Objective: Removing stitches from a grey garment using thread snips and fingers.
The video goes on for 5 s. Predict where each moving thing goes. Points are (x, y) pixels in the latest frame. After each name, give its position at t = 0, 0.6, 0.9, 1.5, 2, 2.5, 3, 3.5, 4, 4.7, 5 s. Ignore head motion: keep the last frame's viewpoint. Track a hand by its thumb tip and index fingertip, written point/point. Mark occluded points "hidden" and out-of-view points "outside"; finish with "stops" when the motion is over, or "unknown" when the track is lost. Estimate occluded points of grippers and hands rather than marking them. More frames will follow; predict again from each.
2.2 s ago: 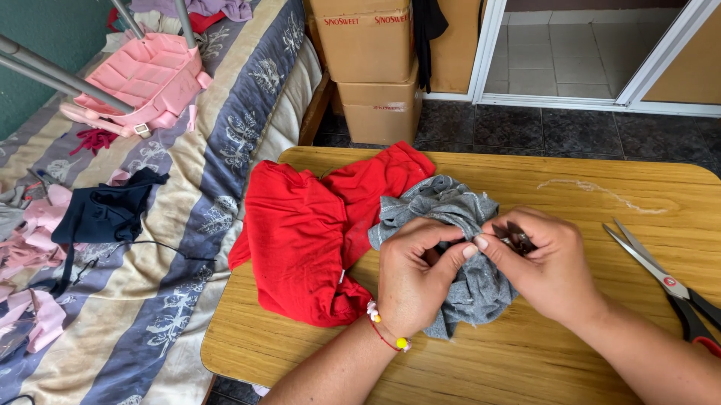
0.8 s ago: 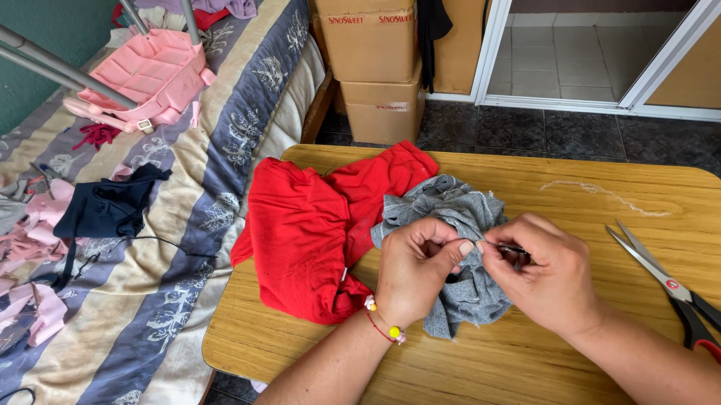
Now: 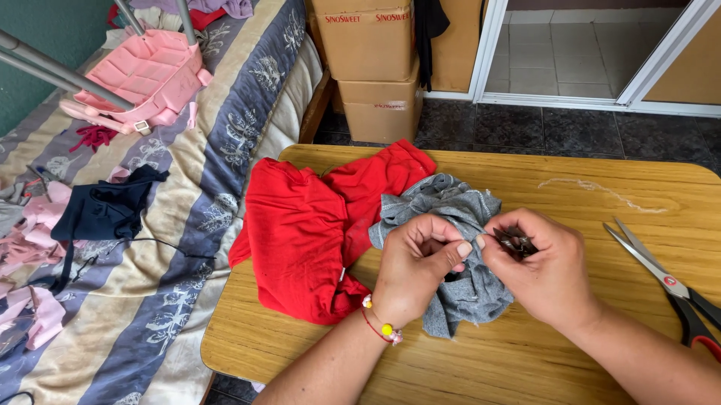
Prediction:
small dark thread snips: (515, 243) (514, 245) (514, 245) (515, 242) (513, 246) (513, 245) (517, 242) (514, 227) (495, 243) stops
right hand: (486, 240)/(489, 238) (484, 241)/(493, 239) (484, 241)/(487, 234) (487, 238)/(494, 231) (483, 242)/(490, 236) (485, 241)/(492, 236) (491, 237)/(495, 237) (485, 235)/(497, 209) (478, 247)/(485, 244) stops

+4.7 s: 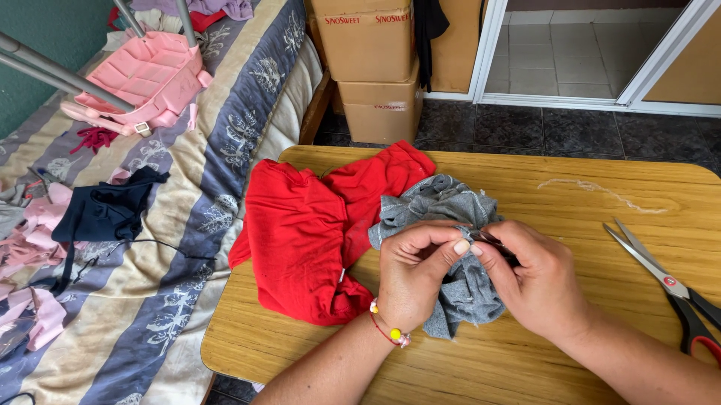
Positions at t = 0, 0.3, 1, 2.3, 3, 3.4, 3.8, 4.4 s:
small dark thread snips: (496, 244) (498, 243) (521, 231) (509, 232) (505, 227) (495, 226) (487, 237) (485, 236)
left hand: (467, 242)/(466, 239) (467, 244)/(467, 243) (457, 234)/(457, 230) (454, 239)/(455, 232) (456, 237)/(457, 230) (455, 236)/(455, 229) (452, 236)/(450, 227) (450, 234)/(450, 225)
right hand: (477, 248)/(483, 241) (479, 247)/(486, 245) (492, 229)/(493, 231) (478, 229)/(479, 230) (477, 227)/(477, 227) (467, 229)/(469, 224) (471, 236)/(471, 229) (469, 236)/(468, 231)

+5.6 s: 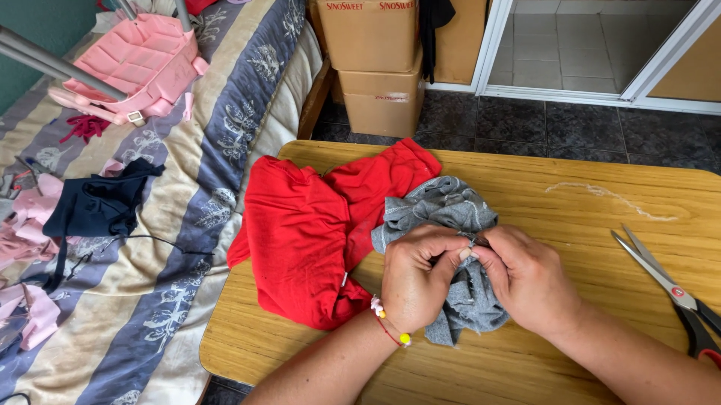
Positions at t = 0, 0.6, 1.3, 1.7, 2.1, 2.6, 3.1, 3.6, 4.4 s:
small dark thread snips: (486, 244) (517, 238) (512, 238) (514, 242) (496, 249) (497, 250) (497, 251) (498, 251) (493, 248)
right hand: (478, 250)/(485, 251) (488, 239)/(490, 240) (480, 238)/(480, 240) (492, 240)/(495, 223) (479, 248)/(483, 241) (479, 248)/(481, 241) (480, 250)/(481, 243) (480, 252)/(481, 243) (483, 254)/(488, 248)

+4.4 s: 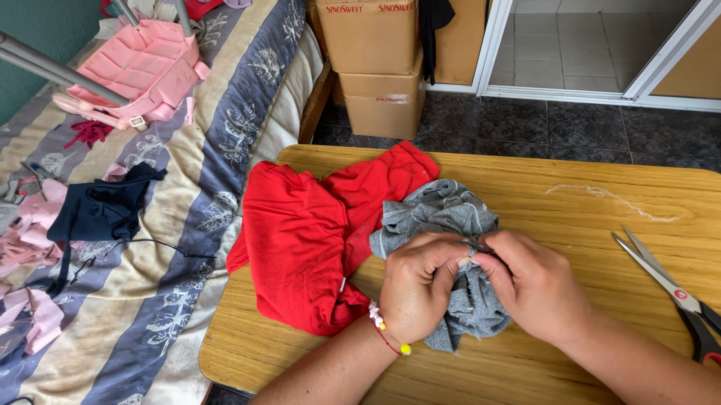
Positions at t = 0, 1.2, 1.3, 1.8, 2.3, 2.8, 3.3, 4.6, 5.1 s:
small dark thread snips: (491, 251) (517, 248) (516, 248) (498, 254) (495, 254) (494, 255) (485, 252) (511, 258) (524, 238)
left hand: (459, 253)/(472, 254) (468, 254)/(465, 257) (471, 254)/(471, 251) (458, 246)/(456, 242) (459, 248)/(458, 244) (459, 247)/(458, 244) (466, 254)/(463, 254) (468, 253)/(464, 252) (475, 260)/(475, 259)
right hand: (481, 258)/(487, 252) (485, 240)/(488, 241) (486, 240)/(489, 242) (485, 256)/(487, 242) (481, 253)/(481, 244) (480, 254)/(480, 244) (480, 260)/(479, 250) (483, 251)/(481, 253) (490, 239)/(488, 240)

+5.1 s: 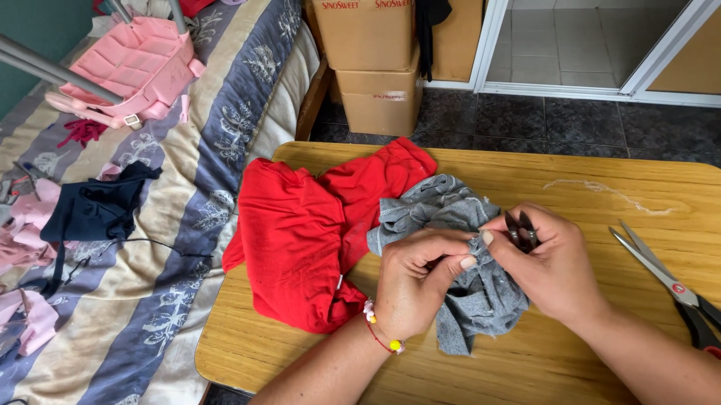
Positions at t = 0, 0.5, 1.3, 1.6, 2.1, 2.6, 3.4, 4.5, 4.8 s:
small dark thread snips: (522, 233) (504, 250) (499, 253) (509, 248) (521, 236) (513, 254) (496, 254) (513, 244) (513, 246)
left hand: (472, 255)/(473, 254) (453, 244)/(461, 244) (460, 248)/(466, 250) (461, 250)/(465, 250) (464, 254)/(471, 254) (470, 248)/(466, 250) (459, 242)/(462, 244) (466, 254)/(474, 251) (464, 253)/(473, 248)
right hand: (488, 234)/(486, 235) (486, 249)/(494, 242) (481, 252)/(486, 242) (485, 249)/(484, 223) (496, 230)/(494, 229) (483, 244)/(479, 239) (481, 253)/(483, 245) (487, 243)/(491, 244) (479, 245)/(473, 238)

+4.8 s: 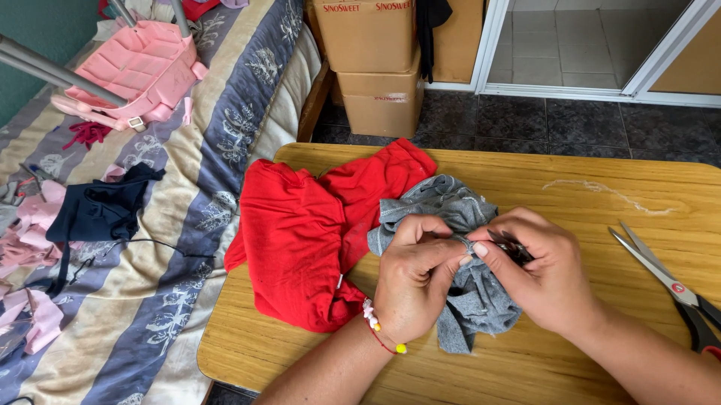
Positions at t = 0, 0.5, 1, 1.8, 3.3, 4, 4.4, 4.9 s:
small dark thread snips: (510, 246) (505, 260) (512, 240) (492, 250) (518, 240) (509, 244) (492, 252) (492, 252)
left hand: (461, 254)/(470, 249) (468, 250)/(464, 255) (465, 251)/(472, 251) (455, 243)/(460, 244) (469, 254)/(473, 250) (455, 245)/(461, 246) (454, 242)/(460, 246) (458, 246)/(465, 249)
right hand: (477, 246)/(471, 239) (479, 251)/(473, 243) (483, 240)/(485, 234) (479, 251)/(478, 242) (492, 234)/(491, 237) (489, 247)/(491, 220) (480, 252)/(480, 242) (478, 252)/(479, 241)

